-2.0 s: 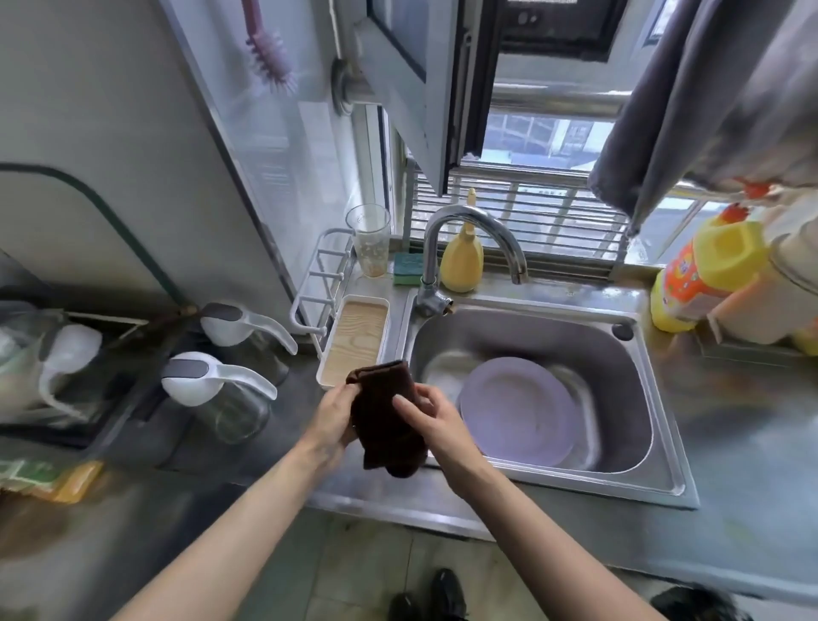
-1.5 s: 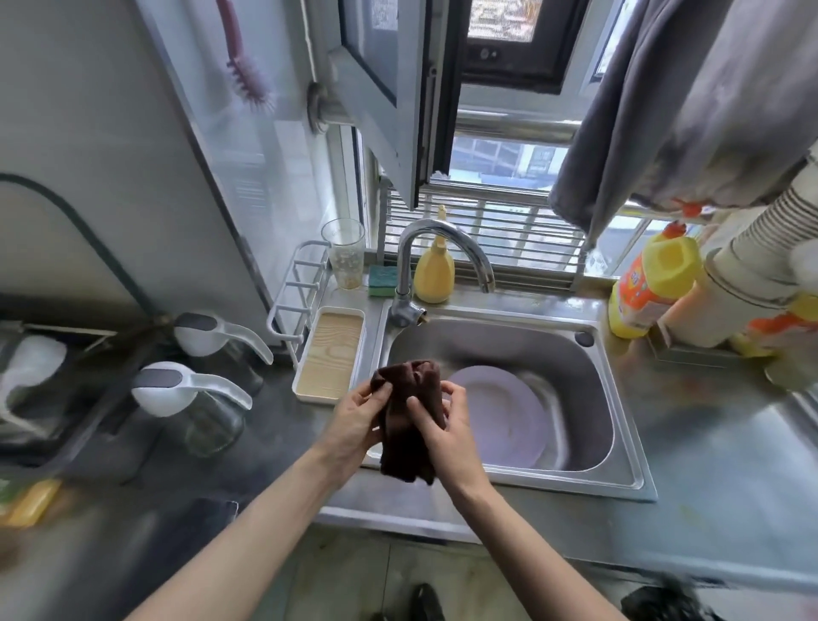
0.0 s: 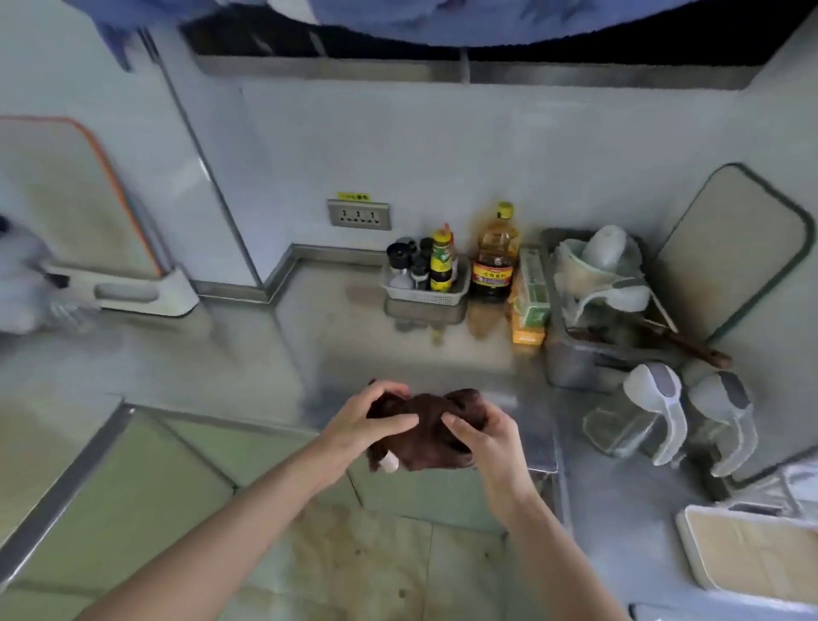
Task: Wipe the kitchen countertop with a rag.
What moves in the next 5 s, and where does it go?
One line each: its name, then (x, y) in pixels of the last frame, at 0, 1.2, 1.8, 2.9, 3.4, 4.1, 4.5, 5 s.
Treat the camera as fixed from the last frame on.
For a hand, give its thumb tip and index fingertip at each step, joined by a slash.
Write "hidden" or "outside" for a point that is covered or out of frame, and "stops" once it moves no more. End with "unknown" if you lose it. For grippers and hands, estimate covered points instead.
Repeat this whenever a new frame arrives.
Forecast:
dark brown rag: (426, 431) outside outside outside outside hidden hidden outside
left hand: (420, 426)/(419, 398) outside outside unknown
right hand: (440, 416)/(442, 409) outside outside outside outside unknown

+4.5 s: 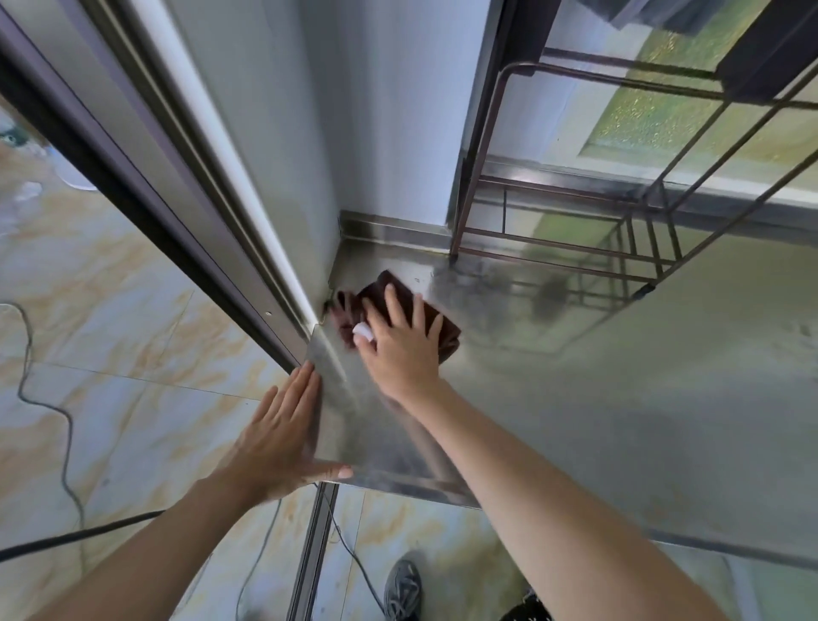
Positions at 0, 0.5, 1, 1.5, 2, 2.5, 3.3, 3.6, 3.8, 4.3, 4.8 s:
dark brown rag: (395, 320) (414, 285) (534, 315) (485, 302) (543, 311) (611, 422) (693, 500) (618, 502) (754, 496) (772, 468) (801, 441)
left hand: (360, 469)/(306, 359) (397, 399)/(334, 330) (395, 404)/(338, 331) (400, 403)/(343, 331) (447, 416)/(391, 329) (453, 418)/(393, 331) (476, 484)/(458, 421) (475, 490)/(450, 426) (538, 470)/(506, 417) (705, 405)/(675, 355) (739, 402)/(683, 356)
right hand: (358, 332)/(364, 301) (389, 288)/(394, 261) (509, 315)/(518, 291) (460, 314)/(461, 282) (518, 319)/(519, 293) (588, 440)/(587, 406) (654, 492)/(678, 465) (603, 533)/(593, 483) (723, 490)/(734, 455) (752, 489)/(735, 452) (794, 464)/(764, 425)

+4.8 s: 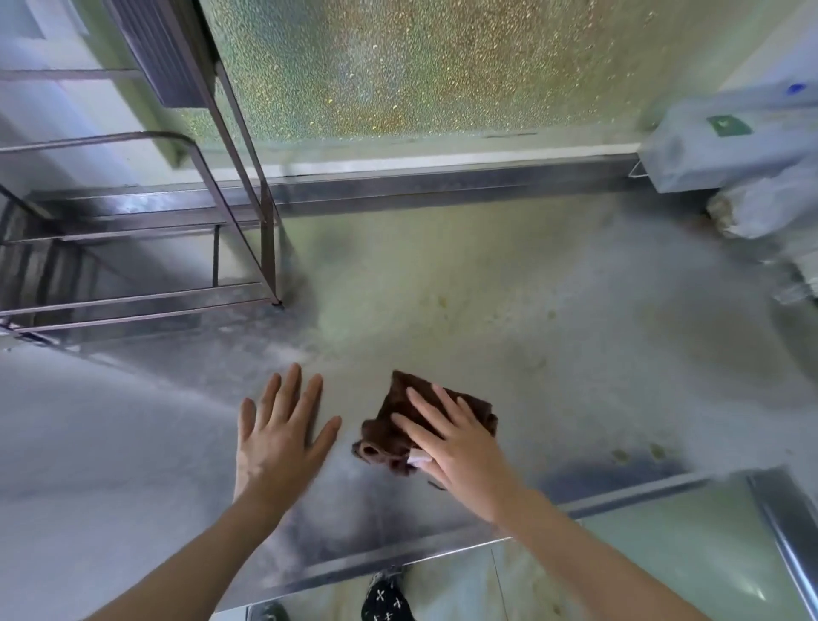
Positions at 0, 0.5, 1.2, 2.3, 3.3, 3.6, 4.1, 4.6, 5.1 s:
dark brown rag: (426, 424) (452, 332) (408, 288) (427, 230) (417, 306) (453, 294) (533, 357) (601, 430) (652, 434)
left hand: (339, 416)/(316, 370) (374, 386)/(330, 329) (374, 376)/(332, 342) (356, 374)/(333, 335) (356, 368)/(334, 323) (356, 369)/(335, 321) (432, 391)/(424, 347) (510, 434)/(497, 387) (511, 433)/(494, 392)
right hand: (412, 453)/(400, 415) (425, 352)/(430, 322) (389, 305)/(384, 279) (405, 233)/(414, 214) (403, 324)/(401, 300) (427, 298)/(440, 274) (513, 352)/(531, 321) (554, 419)/(580, 384) (620, 419)/(635, 390)

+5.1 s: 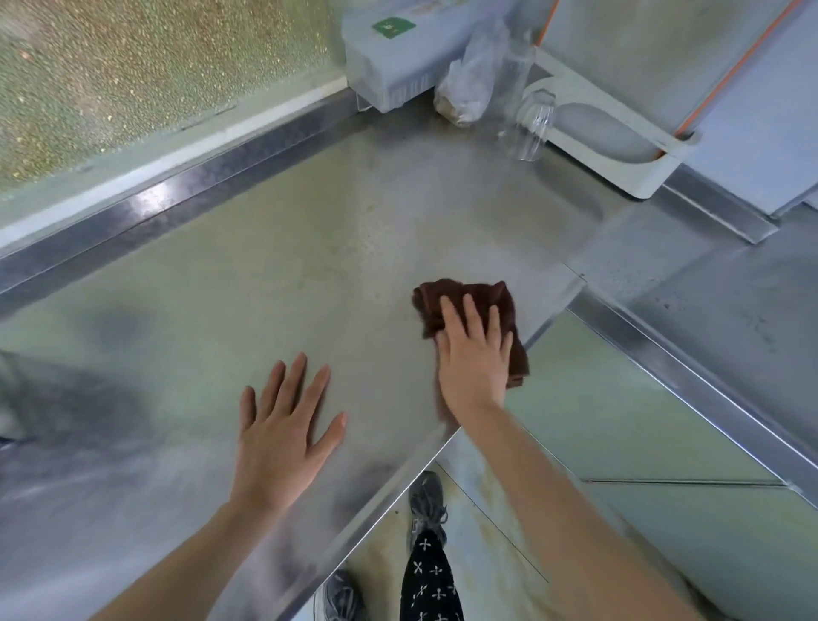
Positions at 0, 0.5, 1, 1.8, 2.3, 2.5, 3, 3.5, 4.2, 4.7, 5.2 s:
dark brown rag: (474, 327) (474, 285) (405, 297) (357, 203) (306, 199) (294, 202) (248, 198) (244, 204) (363, 186) (375, 174) (442, 195)
left hand: (343, 409)/(324, 377) (341, 416)/(322, 377) (321, 357)/(292, 326) (294, 306)/(253, 282) (293, 307)/(252, 285) (293, 308)/(253, 288) (293, 307)/(255, 292) (292, 309)/(253, 292) (323, 207)/(296, 194) (324, 215)/(296, 194) (322, 216)/(300, 200)
right hand: (443, 331)/(444, 297) (445, 292)/(457, 252) (386, 327)/(368, 296) (329, 213)/(326, 191) (287, 223)/(272, 205) (272, 226)/(257, 206) (225, 214)/(205, 196) (220, 219)/(204, 200) (345, 203)/(332, 193) (356, 192)/(346, 176) (420, 203)/(412, 189)

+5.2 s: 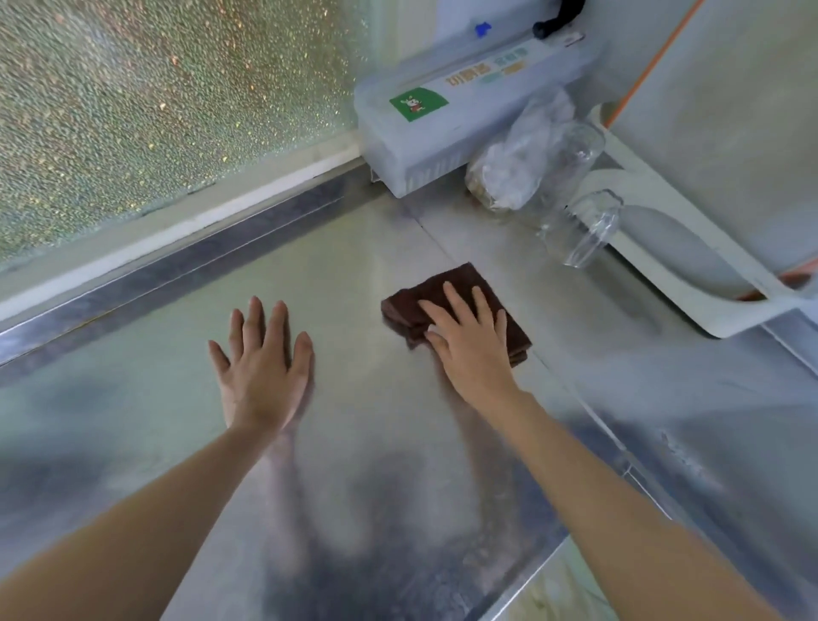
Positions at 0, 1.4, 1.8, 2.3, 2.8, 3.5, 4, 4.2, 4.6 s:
dark brown rag: (458, 315) (488, 478) (609, 390) (696, 381) (642, 323) (763, 390) (758, 452) outside (732, 550)
left hand: (301, 334)/(280, 304) (378, 444)/(367, 387) (395, 431)/(375, 385) (597, 396)/(580, 356) (578, 390)/(549, 360) (571, 400)/(547, 361) (587, 398)/(557, 355) (600, 405)/(580, 364) (703, 459)/(683, 418)
right hand: (428, 325)/(421, 298) (461, 508)/(456, 468) (586, 382)/(591, 353) (669, 379)/(689, 360) (617, 331)/(615, 303) (732, 386)/(734, 369) (734, 456)/(715, 428) outside (690, 571)/(706, 525)

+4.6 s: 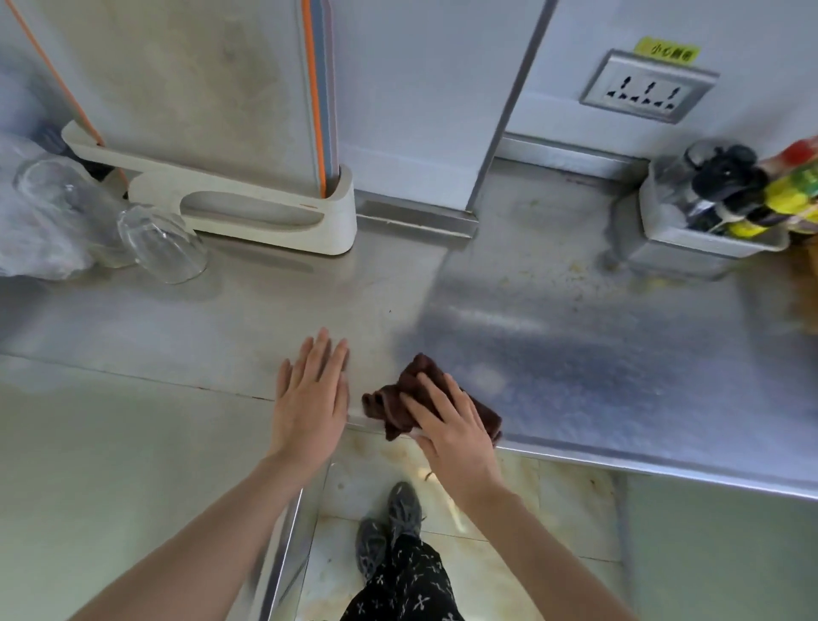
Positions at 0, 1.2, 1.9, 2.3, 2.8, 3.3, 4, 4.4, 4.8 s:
dark brown rag: (431, 402) (493, 396) (516, 338) (427, 351) (410, 344) (411, 281) (516, 336) (580, 278) (569, 231)
left hand: (344, 373)/(342, 341) (417, 354)/(406, 324) (398, 326)/(380, 304) (339, 330)/(326, 308) (338, 333)/(324, 300) (333, 334)/(322, 301) (462, 291)/(461, 277) (497, 289)/(485, 278) (498, 287)/(490, 273)
right hand: (416, 440)/(406, 400) (474, 421)/(461, 386) (499, 352)/(495, 325) (420, 375)/(400, 353) (395, 371)/(380, 348) (388, 296)/(383, 270) (500, 357)/(490, 335) (557, 285)/(555, 269) (548, 231)/(553, 214)

